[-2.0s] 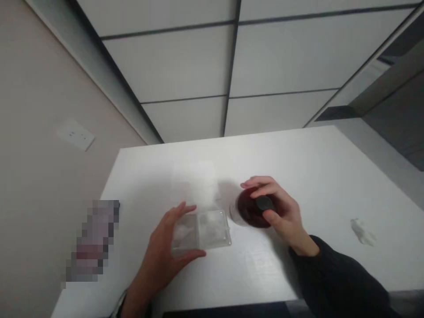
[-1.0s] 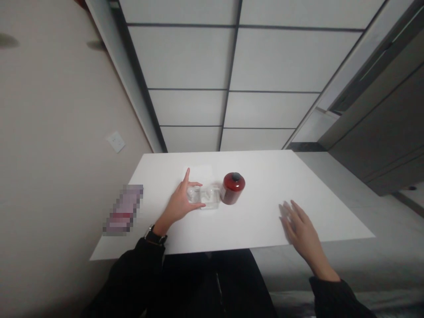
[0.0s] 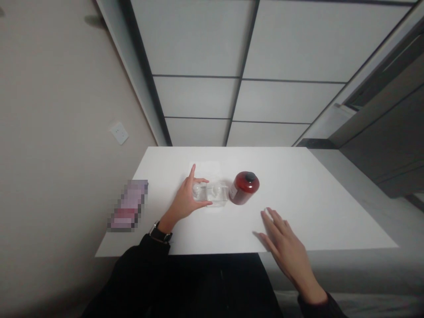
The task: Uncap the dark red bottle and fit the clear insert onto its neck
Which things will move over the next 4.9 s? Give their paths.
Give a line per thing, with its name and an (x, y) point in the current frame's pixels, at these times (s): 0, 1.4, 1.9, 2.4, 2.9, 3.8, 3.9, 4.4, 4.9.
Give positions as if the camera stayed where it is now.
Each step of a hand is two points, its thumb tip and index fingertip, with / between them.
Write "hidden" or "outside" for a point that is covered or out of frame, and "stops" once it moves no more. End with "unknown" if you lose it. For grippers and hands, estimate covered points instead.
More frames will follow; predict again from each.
left hand: (212, 202)/(194, 163) (211, 201)/(191, 162) (210, 201)/(192, 163) (211, 204)/(192, 164) (205, 201)/(202, 185) (207, 197)/(201, 175) (209, 195)/(206, 174) (218, 194)/(222, 175) (202, 202)/(201, 186)
right hand: (257, 232)/(260, 210) (270, 242)/(272, 219) (193, 266)/(190, 231) (284, 215)/(283, 200) (248, 201)/(263, 195) (239, 211)/(234, 202) (233, 214)/(224, 204) (228, 211)/(217, 199) (226, 210)/(217, 200)

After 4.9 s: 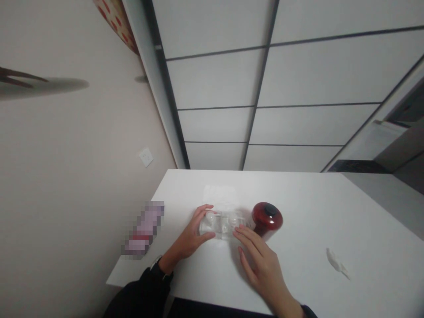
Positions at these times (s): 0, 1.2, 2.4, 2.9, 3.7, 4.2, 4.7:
left hand: (216, 234)/(216, 215) (216, 235)/(211, 213) (216, 235)/(209, 214) (217, 238)/(211, 216) (219, 240)/(213, 217) (218, 241)/(213, 215) (215, 222)/(210, 214)

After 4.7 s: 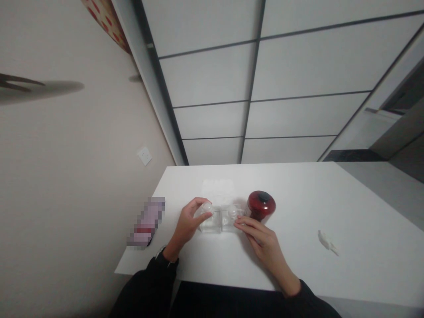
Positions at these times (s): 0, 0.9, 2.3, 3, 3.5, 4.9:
clear pump insert: (207, 209) (205, 200) (209, 202) (211, 188) stops
left hand: (212, 212)/(208, 205) (208, 204)/(201, 189) (211, 207)/(204, 188) (214, 185)/(213, 179) (210, 178)/(212, 173) (234, 221)/(238, 201)
right hand: (247, 229)/(233, 225) (246, 230)/(233, 226) (247, 230)/(233, 226) (247, 229)/(234, 222) (248, 229)/(237, 226) (247, 232)/(246, 246)

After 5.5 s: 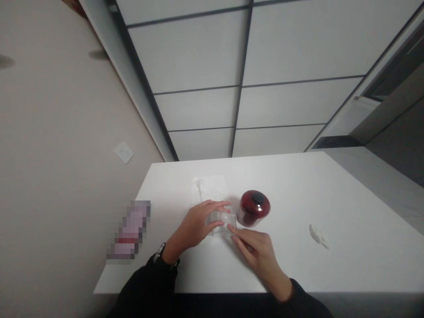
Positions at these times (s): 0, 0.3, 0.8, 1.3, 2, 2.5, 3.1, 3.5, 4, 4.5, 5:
clear pump insert: (224, 215) (224, 213) (223, 217) (222, 218) (223, 219) (220, 210) (214, 208) (213, 203) (214, 182) (213, 186) (213, 186)
left hand: (225, 221)/(229, 205) (228, 221)/(228, 206) (223, 231)/(220, 194) (225, 235)/(225, 197) (230, 236)/(233, 194) (227, 216)/(230, 189) (220, 213)/(224, 188) (219, 204)/(224, 182) (219, 177)/(221, 168) (214, 178)/(216, 169) (222, 239)/(219, 202)

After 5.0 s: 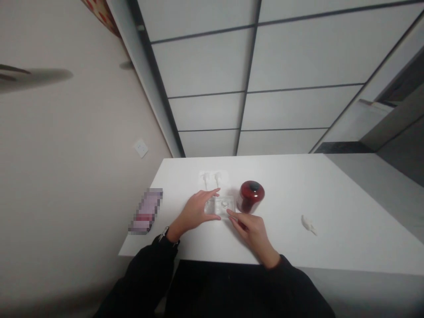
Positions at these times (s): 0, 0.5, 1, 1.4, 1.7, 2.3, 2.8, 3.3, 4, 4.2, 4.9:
dark red bottle: (250, 197) (250, 197) (250, 198) (251, 199) (251, 200) (253, 200) (253, 198) (254, 200) (252, 233) (249, 234) (236, 231)
black bottle cap: (254, 186) (254, 186) (254, 184) (255, 187) (254, 187) (243, 171) (245, 181) stops
clear square bottle: (209, 208) (209, 208) (209, 208) (209, 208) (209, 208) (209, 208) (209, 208) (209, 208) (202, 224) (203, 226) (202, 228)
left hand: (223, 220)/(222, 190) (237, 205)/(244, 182) (259, 192)/(257, 188) (250, 194)/(267, 186) (256, 192)/(259, 192) (243, 176)/(250, 176) (243, 186)/(255, 180) (209, 217)/(201, 185) (203, 237)/(198, 210) (204, 238)/(198, 213) (202, 242)/(195, 211)
right hand: (232, 218)/(225, 212) (250, 201)/(266, 181) (244, 202)/(251, 182) (244, 202)/(251, 184) (244, 202)/(250, 185) (246, 204)/(254, 185) (244, 202)/(253, 181) (245, 205)/(255, 186) (246, 242)/(260, 217) (240, 244)/(253, 218) (230, 245)/(246, 215)

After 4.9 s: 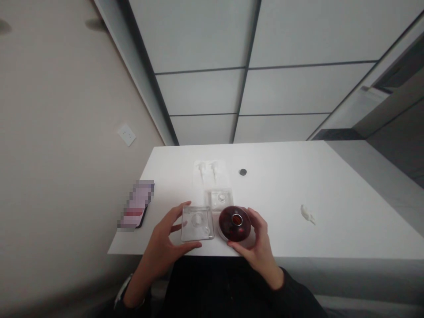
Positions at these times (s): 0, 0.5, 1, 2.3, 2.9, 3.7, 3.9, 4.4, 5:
clear square bottle: (197, 223) (201, 226) (205, 226) (204, 218) stops
left hand: (198, 240)/(189, 205) (199, 243)/(193, 205) (204, 245)/(200, 204) (201, 229)/(210, 193) (202, 229)/(218, 193) (200, 230)/(217, 193) stops

